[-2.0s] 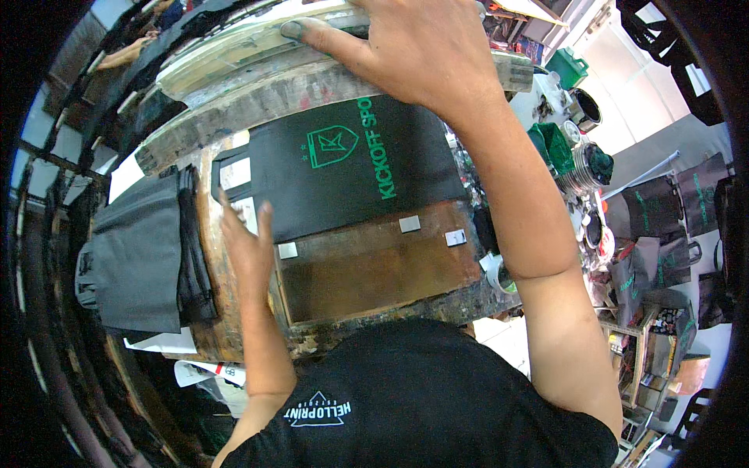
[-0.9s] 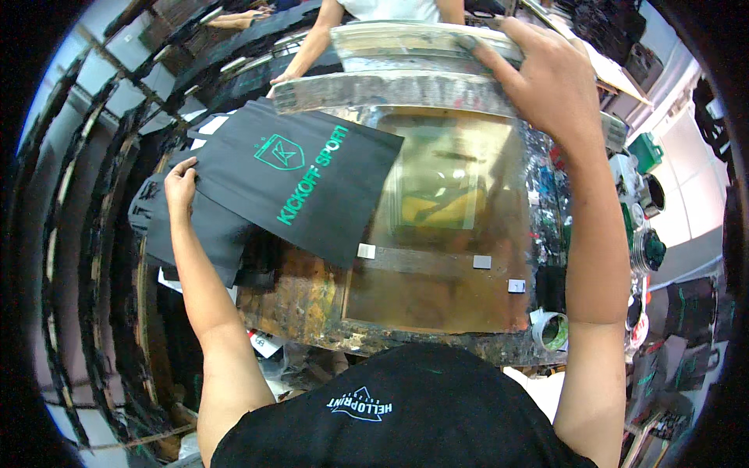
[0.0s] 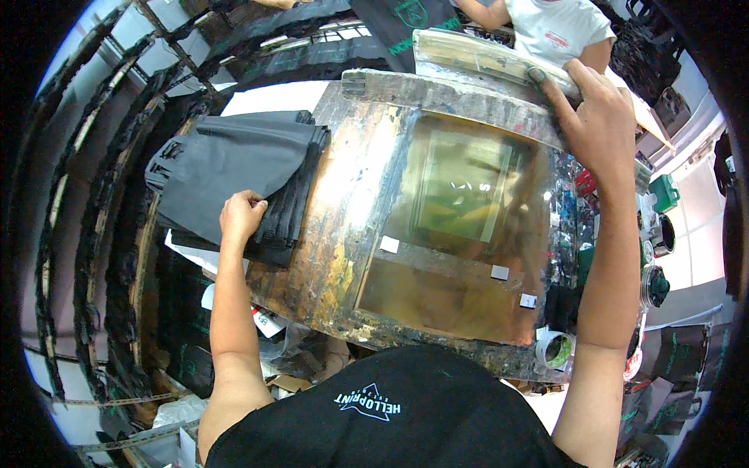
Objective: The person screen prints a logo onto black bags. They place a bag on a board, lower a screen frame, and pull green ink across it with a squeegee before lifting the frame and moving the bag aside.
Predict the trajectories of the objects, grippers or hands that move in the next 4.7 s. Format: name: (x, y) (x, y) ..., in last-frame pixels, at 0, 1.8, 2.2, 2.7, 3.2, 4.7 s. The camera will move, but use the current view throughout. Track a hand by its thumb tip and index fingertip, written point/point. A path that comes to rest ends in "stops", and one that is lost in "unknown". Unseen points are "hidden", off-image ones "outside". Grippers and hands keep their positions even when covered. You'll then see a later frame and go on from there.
wooden screen printing frame: (480, 108) (506, 118) (515, 110) (518, 113) (487, 99) (469, 193)
wooden squeegee: (491, 61) (503, 70) (484, 55) (488, 57) hidden (470, 181)
black tote bag: (228, 173) (437, 203) (467, 191) (474, 195) (469, 193) (367, 154)
left hand: (265, 202)/(255, 201) (500, 213)/(491, 209) (476, 253)/(470, 213) (485, 259)/(481, 219) (488, 267)/(484, 221) (390, 272)/(361, 228)
right hand: (545, 81)/(568, 72) (533, 66)/(567, 95) (534, 51)/(564, 78) (535, 55)/(566, 85) (534, 60)/(577, 89) (500, 203)/(503, 171)

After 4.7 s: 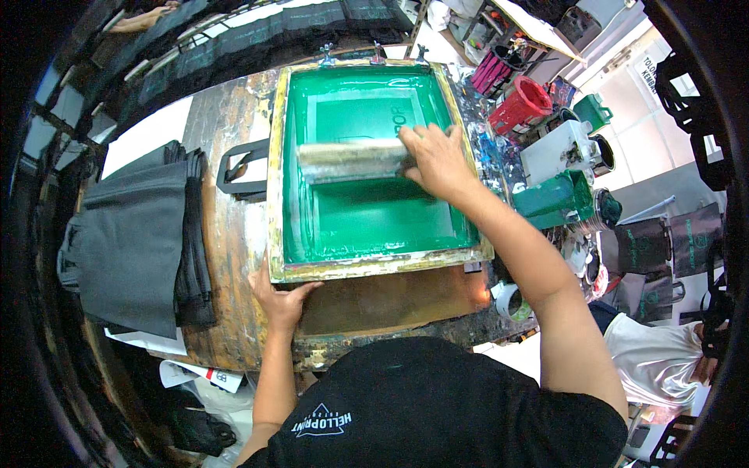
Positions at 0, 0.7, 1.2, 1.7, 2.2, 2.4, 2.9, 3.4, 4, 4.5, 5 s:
wooden screen printing frame: (372, 170) (374, 170) (385, 166) (385, 166) (385, 166) (385, 166) (385, 166) (384, 168) (378, 119) (375, 70) (367, 68)
wooden squeegee: (369, 158) (349, 71) (360, 73) (360, 95) (371, 181) (377, 222) (379, 248) (381, 251) (392, 57) outside outside
black tote bag: (248, 170) (248, 170) (248, 170) (248, 170) (248, 170) (248, 170) (248, 170) (248, 170) (248, 170) (248, 170) (235, 183)
left hand: (316, 283)/(268, 250) (316, 289)/(269, 262) (351, 88)/(325, 56) (356, 103)/(324, 95) (366, 191)/(330, 184) (373, 232)/(336, 227) (356, 277)/(323, 236) (292, 284)/(261, 253) (277, 204)/(214, 181) (273, 210)/(267, 188) (113, 179)/(117, 160)
right hand: (410, 171)/(404, 137) (377, 80)/(372, 54) (388, 77)/(379, 61) (388, 97)/(385, 86) (406, 178)/(401, 169) (414, 219)/(408, 209) (414, 254)/(411, 235) (412, 269)/(412, 239) (416, 37)/(463, 48) outside outside

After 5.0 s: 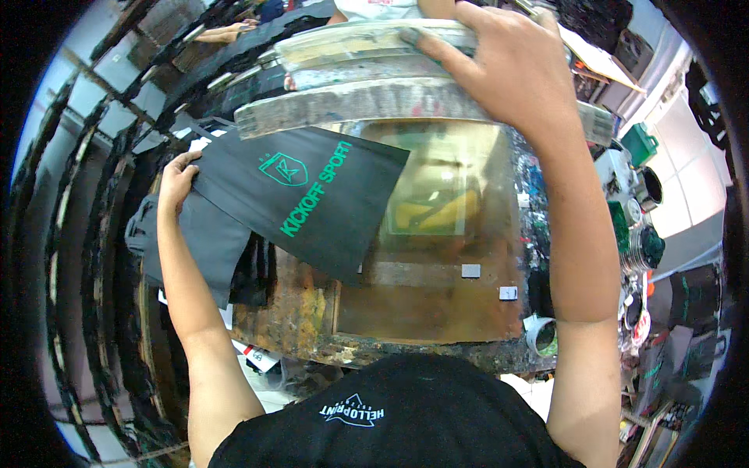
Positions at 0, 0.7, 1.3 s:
black tote bag: (304, 193) (252, 171) (252, 171)
black tote bag: (205, 246) (205, 246) (190, 228)
left hand: (195, 171)/(200, 156) (246, 265)/(226, 266) (221, 254)/(216, 256)
right hand: (417, 41)/(463, 28) (440, 45)/(472, 25) (441, 57)/(475, 40)

